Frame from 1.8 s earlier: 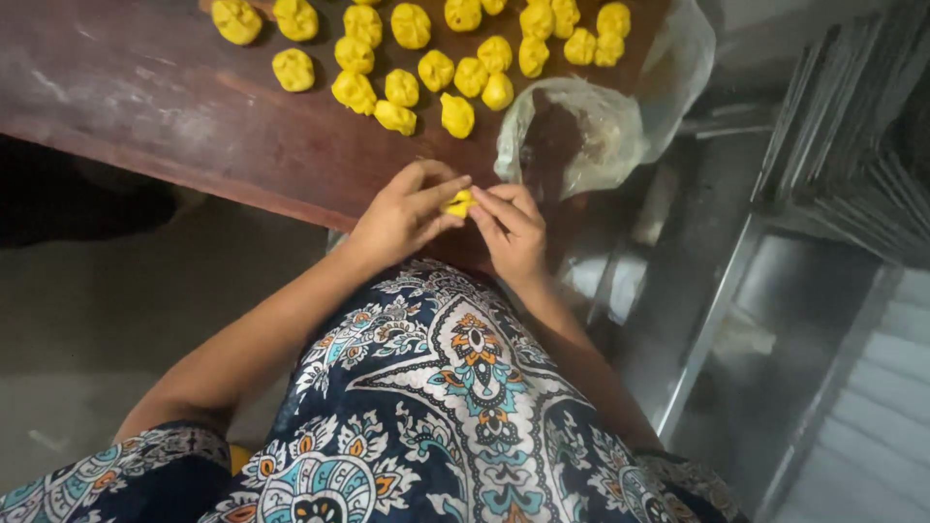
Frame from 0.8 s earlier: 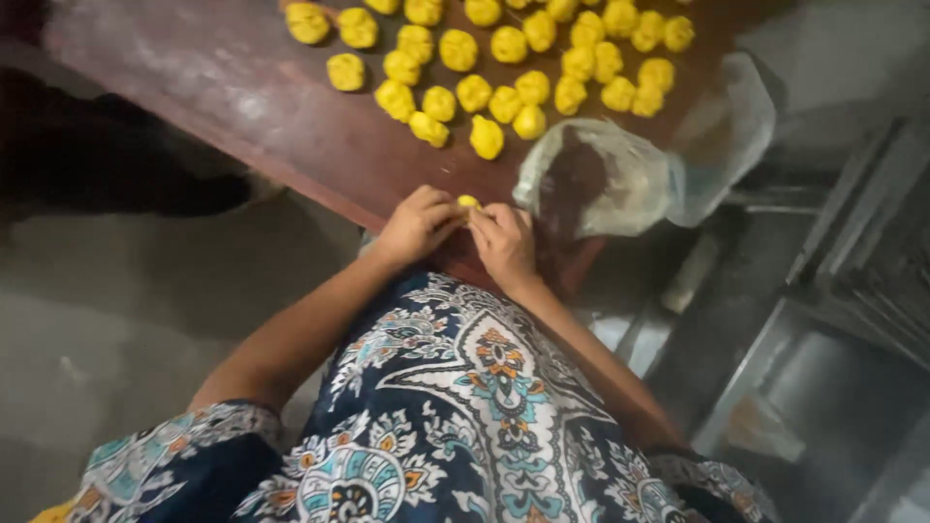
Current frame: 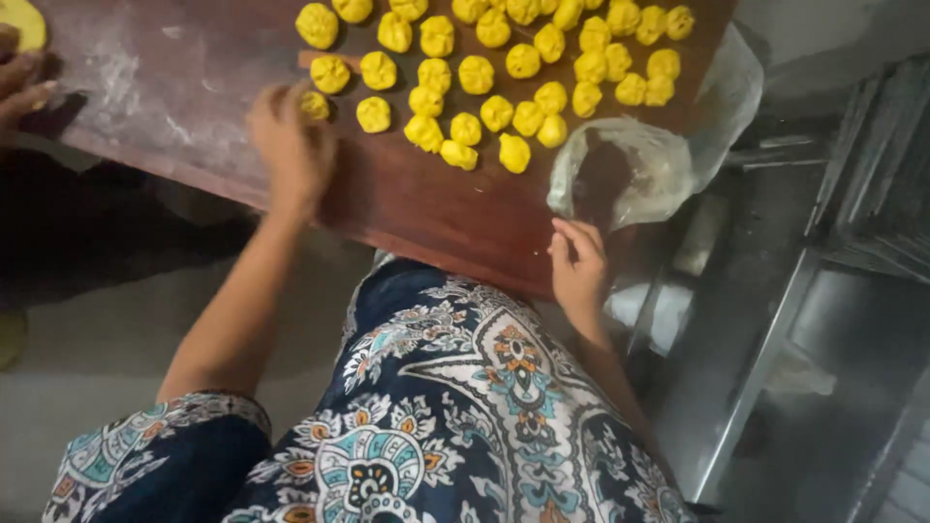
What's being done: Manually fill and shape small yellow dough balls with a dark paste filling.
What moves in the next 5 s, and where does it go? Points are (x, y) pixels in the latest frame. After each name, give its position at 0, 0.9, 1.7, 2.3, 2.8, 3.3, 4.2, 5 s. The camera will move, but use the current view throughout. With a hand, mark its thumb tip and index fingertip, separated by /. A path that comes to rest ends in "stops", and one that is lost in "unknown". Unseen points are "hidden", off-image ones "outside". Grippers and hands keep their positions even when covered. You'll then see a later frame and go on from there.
yellow dough ball: (312, 106) (235, 80) stops
yellow dough ball: hidden hidden (435, 199) (432, 198) (445, 184) (504, 191) (523, 219) (449, 210)
plastic bag of dark paste: (620, 174) (620, 174) (601, 177) (578, 178) (585, 167) stops
left hand: (320, 123)/(304, 86) (438, 163)/(429, 115) (388, 135)/(362, 106) (433, 183)/(445, 157) (449, 178)/(451, 160) (509, 190)/(510, 173) (525, 237)/(537, 197) (438, 223)/(445, 195)
right hand: (558, 241)/(556, 228) (603, 213)/(601, 203) (608, 193)/(621, 163) (622, 177)/(624, 167) (606, 193)/(599, 179) (516, 205)/(519, 182) (543, 226)/(544, 208) (449, 218)/(450, 210)

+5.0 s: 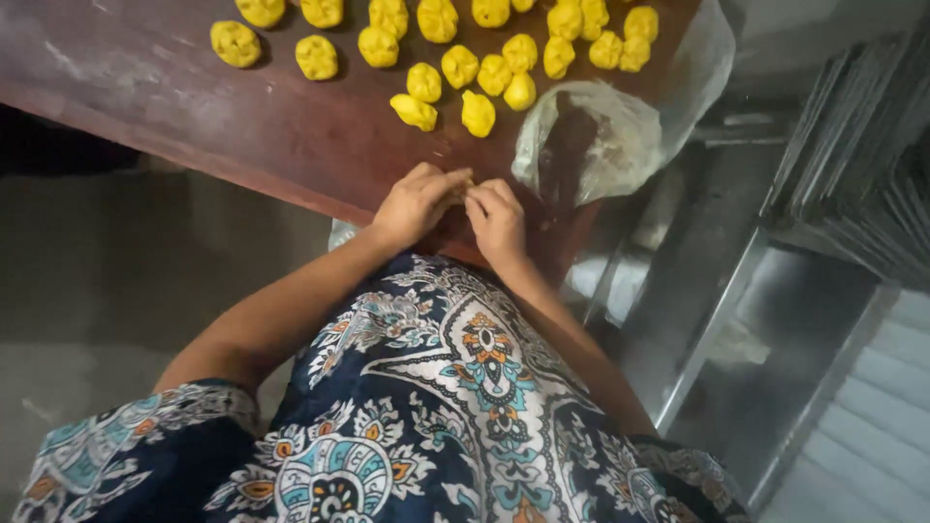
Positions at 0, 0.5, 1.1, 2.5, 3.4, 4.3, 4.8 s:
yellow dough ball: (465, 187) (415, 180) (238, 59) stops
yellow dough ball: (414, 112) (414, 112) (414, 112) (464, 103) (432, 170) (469, 149) (473, 157)
left hand: (457, 202)/(466, 173) (423, 194)/(423, 175) (405, 119)/(391, 77) (447, 142)/(453, 106) (400, 160)/(402, 146) (451, 138)/(465, 117) (473, 148)/(478, 126)
right hand: (467, 197)/(469, 188) (478, 193)/(475, 177) (503, 186)/(499, 174) (521, 192)/(550, 175) (573, 204)/(573, 195) (484, 153)/(491, 133) (485, 176)/(492, 137)

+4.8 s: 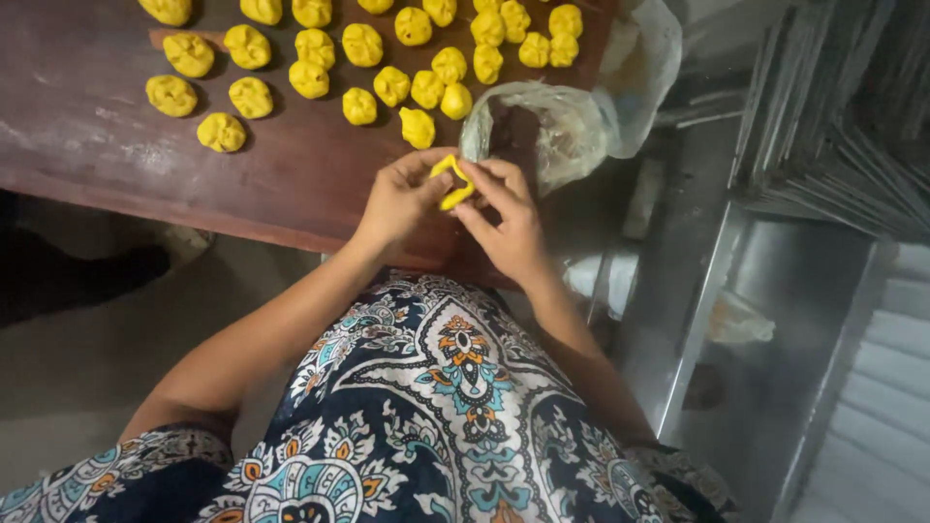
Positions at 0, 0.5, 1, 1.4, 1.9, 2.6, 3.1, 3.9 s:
yellow dough ball: (453, 182) (414, 200) (376, 202) (352, 211) (180, 95) (26, 13) (26, 13) hidden
plastic bag of dark paste: (535, 137) (535, 137) (535, 137) (535, 137) (535, 137) (510, 135) (491, 89) (597, 58)
left hand: (449, 177)/(451, 154) (414, 216)/(407, 187) (367, 222)/(370, 187) (359, 213)/(354, 198) (189, 111)/(161, 81) (429, 195)/(423, 151) (447, 164)/(446, 121) (382, 139)/(390, 110)
right hand: (463, 203)/(463, 166) (431, 214)/(427, 190) (389, 212)/(387, 193) (379, 233)/(377, 209) (426, 200)/(421, 186) (562, 144)/(581, 126) (445, 176)/(498, 103) (601, 99)/(594, 93)

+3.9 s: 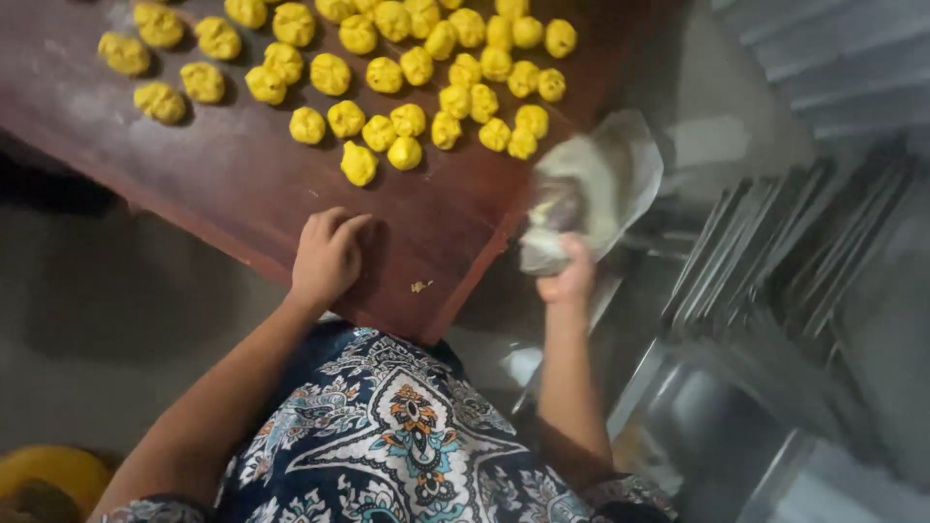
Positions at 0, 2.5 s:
right hand: (565, 236)/(559, 227) (571, 273)/(578, 258)

